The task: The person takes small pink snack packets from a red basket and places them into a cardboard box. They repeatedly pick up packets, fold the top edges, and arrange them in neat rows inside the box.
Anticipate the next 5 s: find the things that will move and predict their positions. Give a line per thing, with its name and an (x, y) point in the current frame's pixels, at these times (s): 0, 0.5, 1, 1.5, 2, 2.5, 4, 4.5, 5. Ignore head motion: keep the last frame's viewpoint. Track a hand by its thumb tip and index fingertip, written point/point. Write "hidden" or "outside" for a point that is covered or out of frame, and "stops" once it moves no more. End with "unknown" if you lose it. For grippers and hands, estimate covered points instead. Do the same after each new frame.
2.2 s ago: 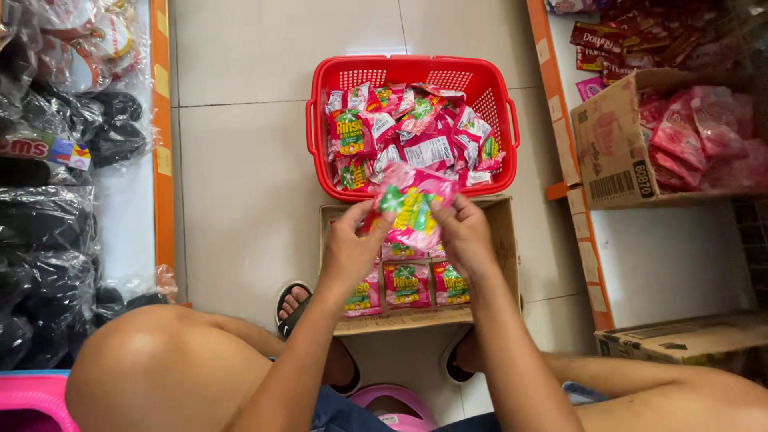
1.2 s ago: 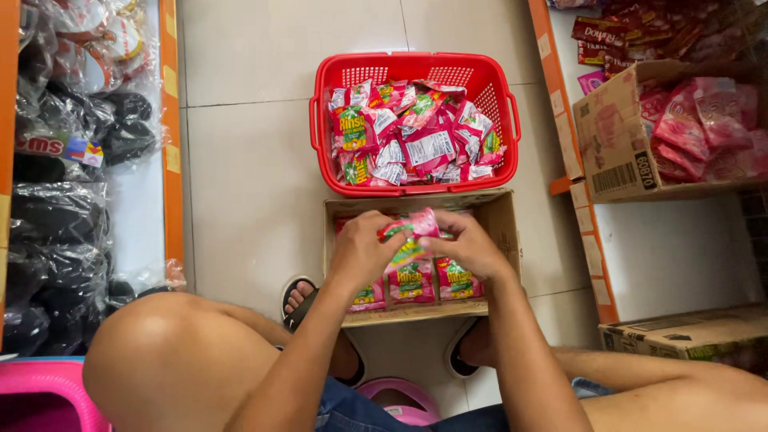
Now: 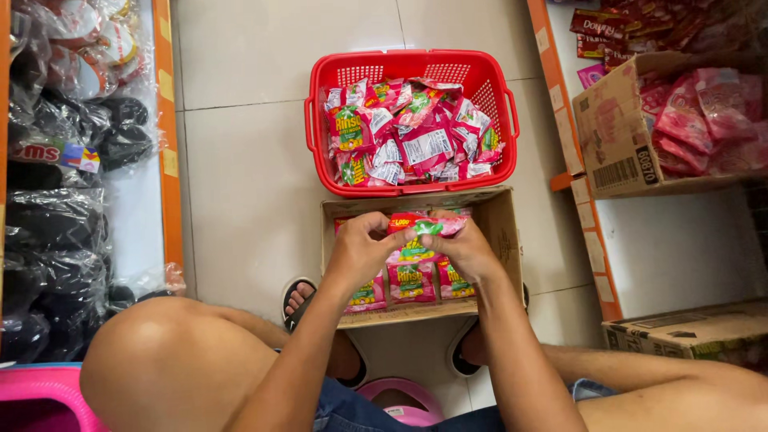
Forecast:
pink Rinso packet: (422, 230) (423, 231) (453, 234) (451, 234) (452, 229) (453, 220) stops
pink Rinso packet: (419, 107) (419, 107) (419, 107) (419, 107) (419, 107) (419, 107) (419, 180) (392, 215) (406, 229)
left hand: (414, 233)/(397, 241) (403, 224)/(380, 207) (390, 229)/(380, 215) (402, 241)/(395, 227) (403, 248)/(393, 229) (402, 253)/(392, 233) (385, 208)/(364, 191) (378, 218)/(372, 210) (399, 243)/(387, 241)
right hand: (416, 241)/(424, 231) (433, 230)/(430, 228) (462, 241)/(464, 238) (464, 247)/(484, 235) (437, 243)/(456, 222) (444, 220)/(449, 230) (445, 181)/(446, 173) (420, 221)/(413, 210) (408, 219)/(408, 211)

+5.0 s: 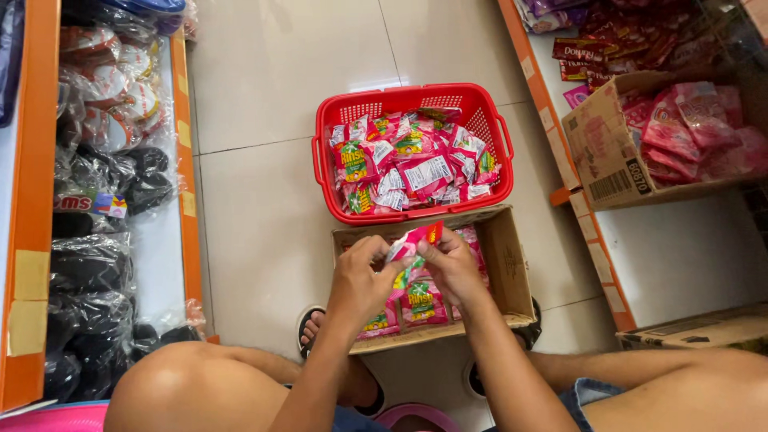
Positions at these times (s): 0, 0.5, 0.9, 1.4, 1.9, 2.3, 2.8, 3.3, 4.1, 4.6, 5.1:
pink Rinso packet: (412, 251) (413, 257) (414, 262) (410, 266) (417, 256) (408, 260) (410, 256) (413, 268) (404, 267) (410, 271) (403, 261)
left hand: (407, 265)/(395, 263) (399, 266)/(401, 254) (405, 262)/(408, 255) (399, 285)/(391, 262) (407, 256)/(391, 247) (404, 260)/(392, 259) (398, 254)/(375, 222) (391, 247)/(386, 251) (419, 263)/(402, 251) (418, 272)/(401, 271) (401, 268)/(393, 237)
right hand: (413, 242)/(413, 234) (404, 269)/(401, 241) (409, 283)/(399, 267) (412, 285)/(407, 255) (416, 264)/(419, 252) (408, 271)/(404, 248) (413, 265)/(414, 251) (407, 255)/(409, 260) (428, 232)/(432, 258) (417, 244)/(427, 267) (417, 265)/(407, 249)

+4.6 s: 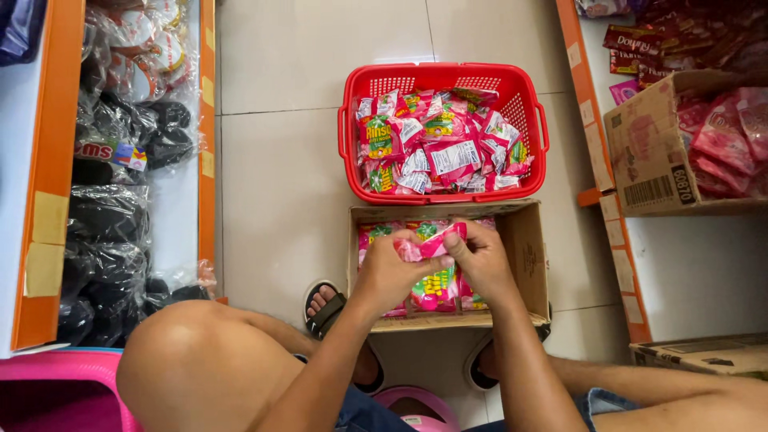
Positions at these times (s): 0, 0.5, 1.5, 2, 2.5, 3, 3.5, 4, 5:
pink Rinso packet: (433, 258) (427, 247) (428, 251) (420, 253) (436, 250) (436, 242) (430, 239) (426, 230) (424, 239)
left hand: (442, 260)/(422, 257) (424, 254)/(418, 221) (432, 243)/(427, 238) (421, 238)/(416, 235) (435, 257)/(430, 231) (428, 244)/(409, 241) (431, 249)/(414, 247) (425, 231)/(418, 231) (415, 224)/(407, 249)
right hand: (443, 231)/(450, 256) (440, 253)/(431, 235) (447, 237)/(448, 233) (426, 257)/(430, 224) (443, 262)/(438, 228) (443, 265)/(445, 246) (445, 252)/(444, 233) (437, 239)/(439, 244) (440, 228)/(436, 232)

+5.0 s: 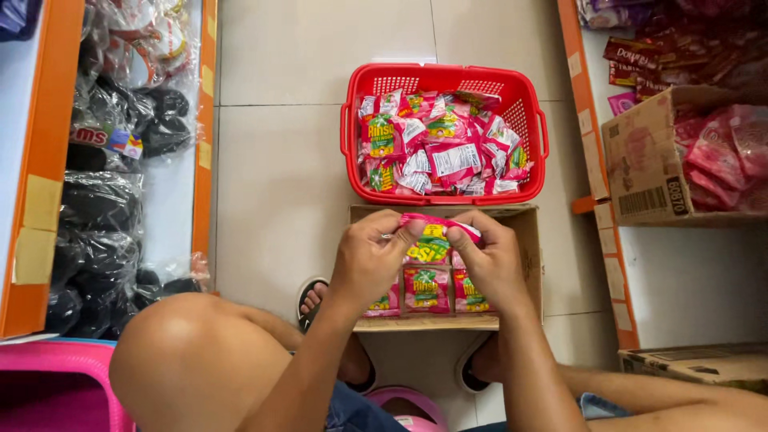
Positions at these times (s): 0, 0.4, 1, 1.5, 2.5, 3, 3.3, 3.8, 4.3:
left hand: (425, 224)/(415, 248) (421, 223)/(399, 238) (432, 231)/(416, 243) (426, 222)/(401, 232) (436, 263)/(419, 250) (453, 271)/(430, 264) (446, 269)/(433, 253) (454, 262)/(441, 247) (431, 234)/(428, 242)
right hand: (448, 229)/(443, 232) (420, 257)/(436, 262) (438, 253)/(444, 224) (419, 266)/(426, 230) (453, 250)/(446, 244) (466, 227)/(459, 258) (452, 239)/(448, 232) (465, 237)/(458, 211) (431, 270)/(433, 240)

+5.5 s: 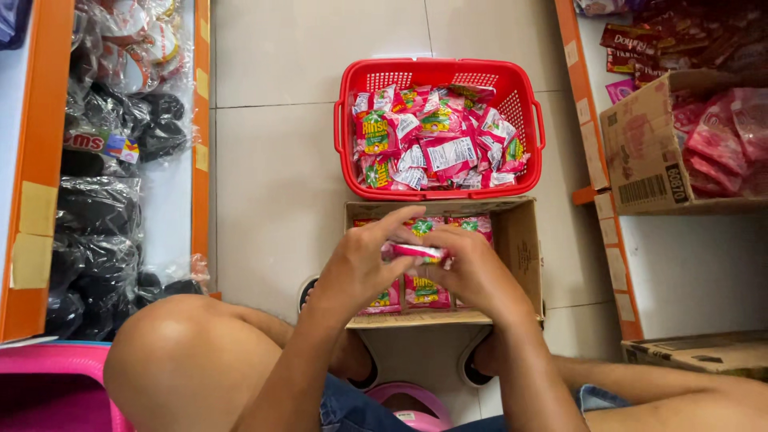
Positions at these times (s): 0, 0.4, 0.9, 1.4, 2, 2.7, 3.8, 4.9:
pink Rinso packet: (415, 254) (425, 235) (436, 256) (436, 256) (431, 249) (483, 256) (427, 258) (442, 241)
left hand: (416, 261)/(423, 207) (431, 255)/(404, 249) (418, 280)/(416, 263) (422, 257)/(413, 256) (431, 267)/(421, 262) (402, 261)/(390, 252) (409, 226)/(408, 267) (398, 229)/(403, 225)
right hand: (414, 272)/(408, 251) (430, 239)/(428, 239) (434, 280)/(436, 272) (424, 261)/(426, 253) (462, 243)/(436, 245) (482, 228)/(479, 243) (454, 232)/(449, 258) (457, 261)/(461, 255)

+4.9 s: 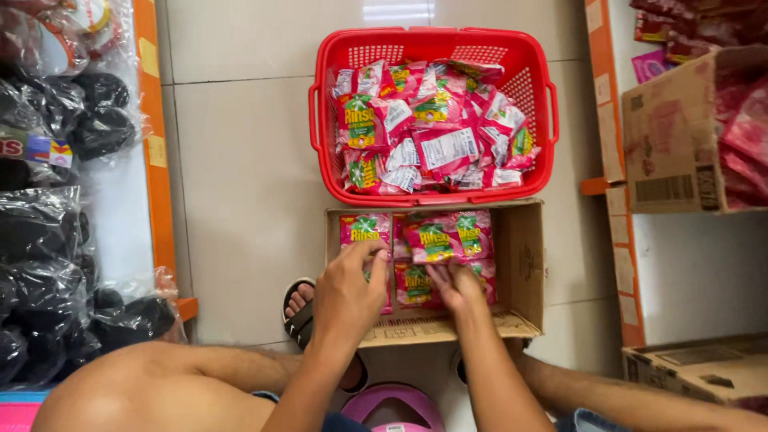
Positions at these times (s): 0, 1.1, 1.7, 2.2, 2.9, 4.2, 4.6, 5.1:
pink Rinso packet: (434, 240) (412, 238) (415, 235) (403, 231) (403, 231) hidden hidden hidden
pink Rinso packet: (438, 107) (438, 107) (438, 107) (438, 107) (437, 101) (387, 239) (389, 250) (400, 269)
left hand: (381, 256)/(387, 249) (381, 253)/(383, 248) (383, 257)/(385, 250) (377, 260)/(379, 254) (385, 263)/(385, 257) (398, 278)/(378, 262) (391, 273)/(383, 290) (416, 296)/(406, 300)
right hand: (450, 260)/(454, 252) (395, 264)/(415, 221) (402, 251)/(409, 227) (441, 156)/(439, 155) (441, 108)/(458, 110) (397, 267)/(401, 245) (400, 259)/(389, 267) (459, 229)/(433, 232)

